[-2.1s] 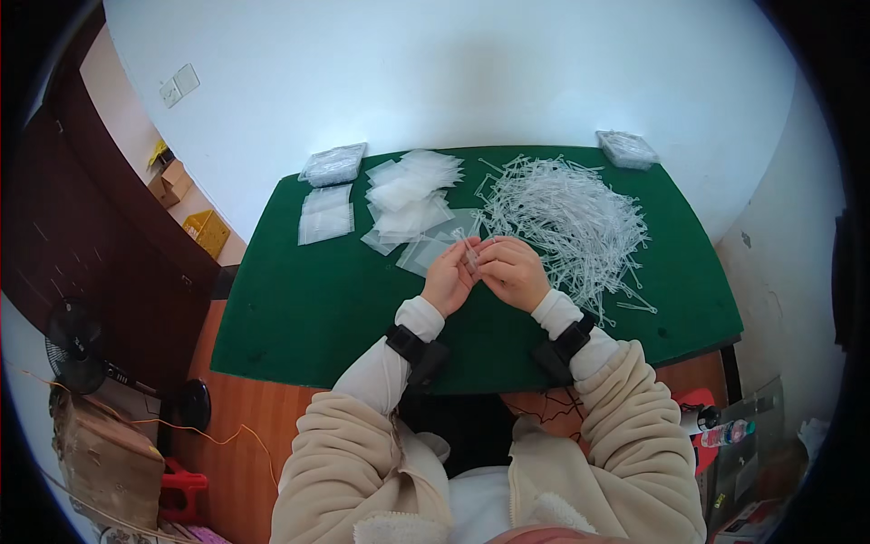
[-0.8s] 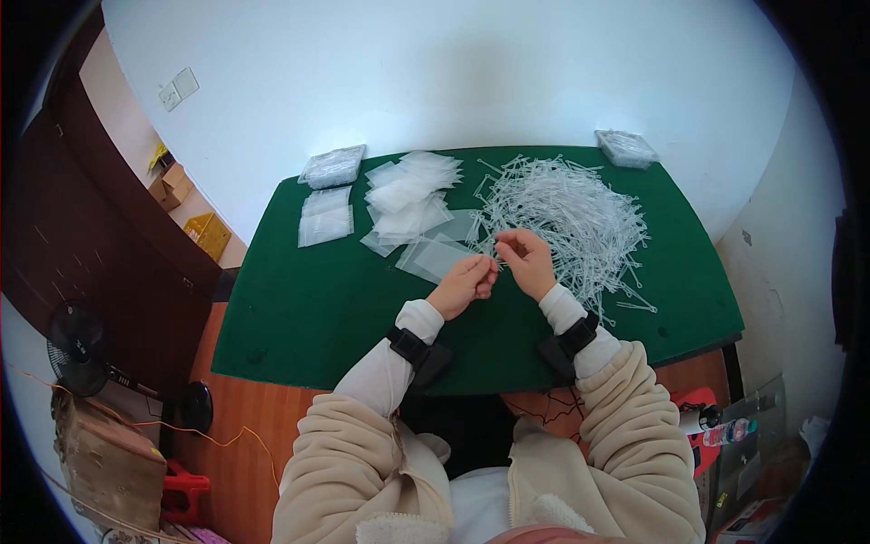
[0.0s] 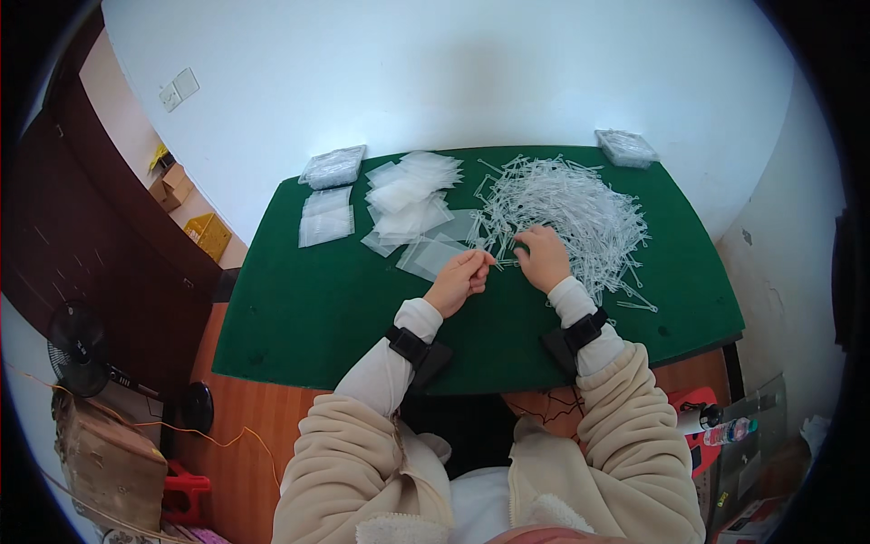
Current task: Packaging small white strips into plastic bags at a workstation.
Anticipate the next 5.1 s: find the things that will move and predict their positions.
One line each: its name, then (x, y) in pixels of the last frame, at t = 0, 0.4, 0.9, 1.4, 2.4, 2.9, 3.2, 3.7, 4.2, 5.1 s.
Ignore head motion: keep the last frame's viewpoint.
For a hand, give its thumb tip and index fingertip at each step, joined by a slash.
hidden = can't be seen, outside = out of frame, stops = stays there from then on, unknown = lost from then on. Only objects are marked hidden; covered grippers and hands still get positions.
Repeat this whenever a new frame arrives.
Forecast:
bundle of white plastic strips: (478, 260) (468, 253) (460, 247) (479, 261) (480, 254) (480, 257) (456, 240) (464, 245) (459, 243) (484, 273)
left hand: (481, 254)/(492, 263) (468, 247)/(480, 252) (462, 243)/(474, 246) (479, 260)/(485, 261) (480, 250)/(496, 249) (485, 255)/(496, 257) (459, 237)/(473, 241) (466, 244)/(479, 250) (460, 242)/(470, 244) (488, 264)/(500, 272)
right hand: (519, 246)/(520, 240) (528, 256)/(531, 257) (503, 256)/(505, 254) (495, 271)/(496, 268) (489, 258)/(477, 252) (486, 261)/(477, 256) (499, 259)/(502, 250) (525, 258)/(526, 256) (514, 246)/(515, 244) (501, 254)/(498, 242)

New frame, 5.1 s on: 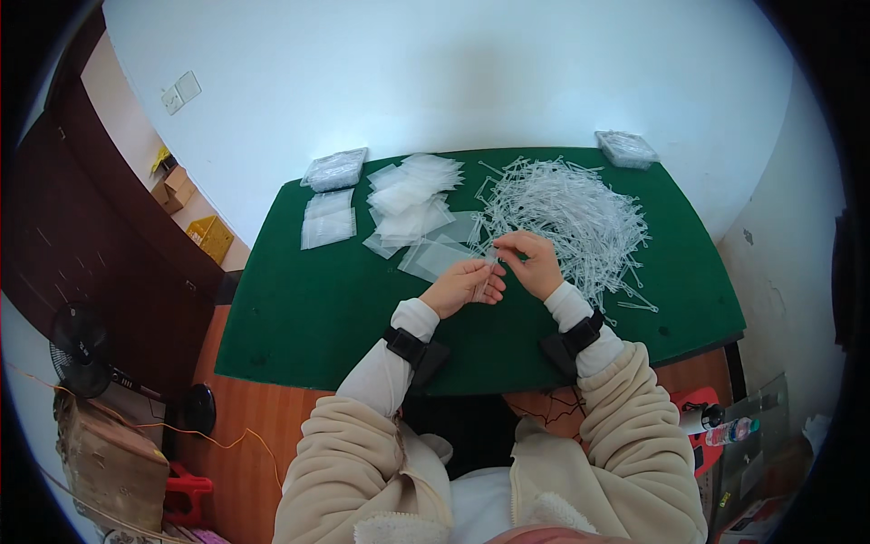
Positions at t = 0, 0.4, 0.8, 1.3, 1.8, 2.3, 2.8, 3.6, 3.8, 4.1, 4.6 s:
bundle of white plastic strips: (485, 275) (490, 268) (491, 267) (492, 269) (495, 271) (490, 268) (450, 242) (486, 280) (489, 282) (491, 270) (488, 268)
left hand: (489, 265)/(501, 273) (495, 273)/(506, 276) (496, 278)/(504, 280) (499, 280)/(505, 282) (500, 280)/(507, 284) (497, 275)/(506, 279) (453, 241)/(462, 240) (490, 271)/(500, 278) (493, 278)/(504, 284) (492, 277)/(499, 277) (492, 276)/(495, 276)
right hand: (501, 255)/(499, 243) (501, 259)/(496, 248) (498, 266)/(495, 256) (498, 263)/(495, 248) (522, 264)/(522, 258) (524, 262)/(526, 261) (502, 264)/(500, 260) (502, 256)/(494, 242) (500, 258)/(494, 245) (499, 260)/(496, 252) (494, 269)/(492, 254)

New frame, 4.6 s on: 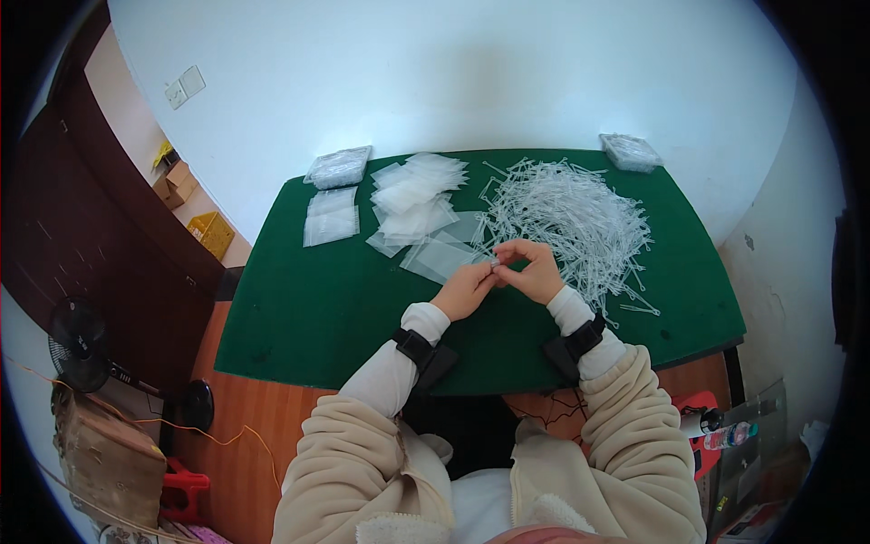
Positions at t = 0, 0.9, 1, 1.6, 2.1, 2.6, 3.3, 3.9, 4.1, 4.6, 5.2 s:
bundle of white plastic strips: (492, 268) hidden hidden (485, 262) (483, 258) (461, 243) (492, 272) (491, 272) (491, 271) (482, 261) (482, 261)
right hand: (499, 269)/(496, 254) (540, 256)/(542, 249) (542, 255)/(542, 251) (528, 235)/(528, 235) (526, 245)/(523, 241) (521, 245)/(516, 241) (509, 255)/(507, 242) (503, 264)/(498, 252) (502, 268)/(496, 255) (509, 294)/(511, 284) (516, 302)/(516, 297)

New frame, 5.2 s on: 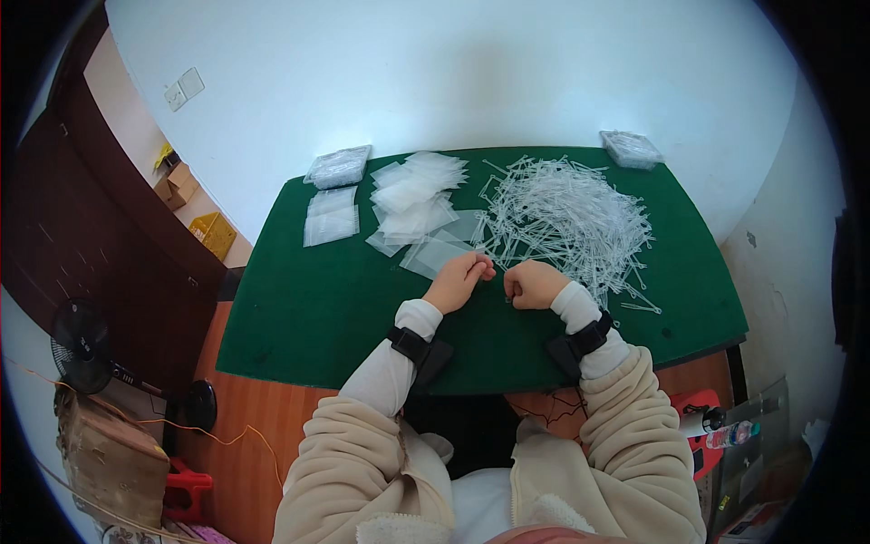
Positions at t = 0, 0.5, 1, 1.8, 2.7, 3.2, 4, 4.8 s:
bundle of white plastic strips: (481, 260) (483, 260) (483, 260) hidden (496, 266) (497, 270) (421, 235) (415, 237)
clear plastic zip bag: (439, 256) (439, 256) (439, 256) (439, 256) (439, 256) (439, 256) (443, 264) (460, 262)
single white plastic strip: (517, 298) (518, 299) (522, 303) (531, 305) (500, 256) hidden hidden hidden
right hand: (516, 301)/(516, 295) (515, 305)/(514, 298) (520, 315)/(517, 306) (533, 314)/(532, 305) (509, 253)/(504, 250) (505, 263)/(503, 258) (465, 279)/(468, 255) (493, 257)/(492, 255)

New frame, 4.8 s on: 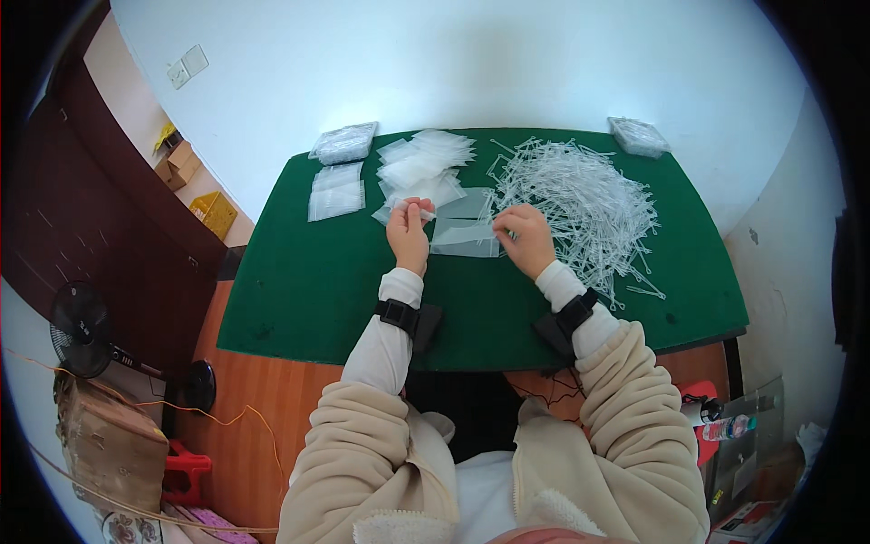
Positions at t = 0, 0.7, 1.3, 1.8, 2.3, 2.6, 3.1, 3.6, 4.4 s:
bundle of white plastic strips: (421, 214) (421, 214) (427, 215) (430, 215) (436, 217) (438, 215) (466, 223) (486, 236) (501, 277)
clear plastic zip bag: (470, 237) (502, 289) (500, 274) (500, 271) (501, 273) (498, 243) (498, 235) (490, 237) (500, 276)
left hand: (412, 203)/(418, 199) (415, 204)/(420, 199) (421, 204)/(427, 201) (422, 204)/(429, 201) (428, 206)/(436, 202) (429, 205)/(436, 202) (462, 215)/(472, 213) (481, 231)/(489, 231) (502, 272)/(507, 272)
right hand: (500, 235)/(499, 233) (514, 284)/(493, 266) (494, 297)/(476, 259) (499, 300)/(477, 250) (499, 297)/(480, 248) (493, 271)/(487, 219) (492, 246)/(500, 207) (487, 251)/(494, 214) (496, 244)/(504, 248)

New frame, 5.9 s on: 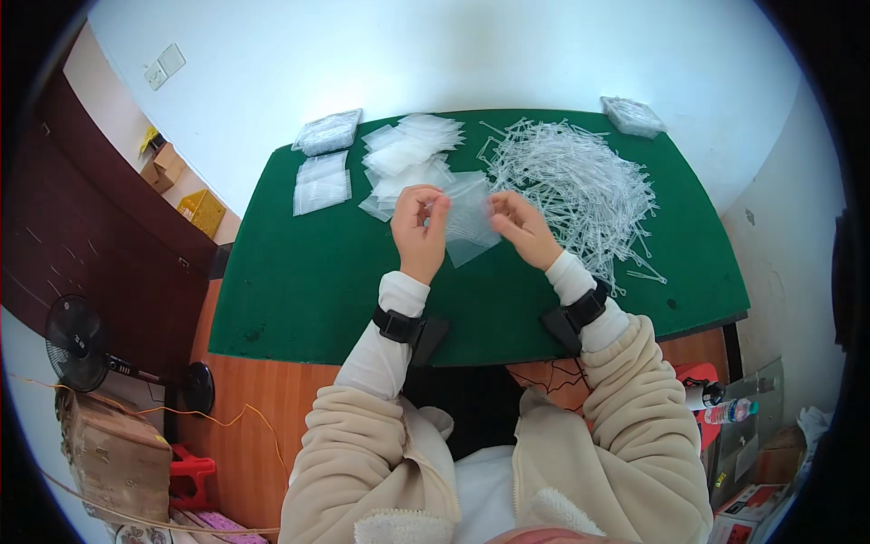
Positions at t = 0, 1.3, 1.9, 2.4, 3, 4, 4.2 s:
bundle of white plastic strips: (466, 220) (476, 210) (475, 206) (474, 217) (471, 221) (494, 256) (496, 261)
clear plastic zip bag: (466, 222) (478, 208) (476, 206) (476, 217) (471, 221) (494, 254) (499, 259)
left hand: (447, 201)/(442, 200) (439, 197)/(441, 200) (437, 199)/(438, 186) (452, 207)/(452, 210) (456, 210)/(457, 217) (467, 226)/(462, 226) (473, 233)/(468, 231)
right hand: (498, 214)/(493, 208) (520, 192)/(518, 194) (492, 223)/(493, 201) (497, 217)/(497, 218) (515, 192)/(518, 210) (503, 210)/(508, 215) (494, 228)/(499, 226)

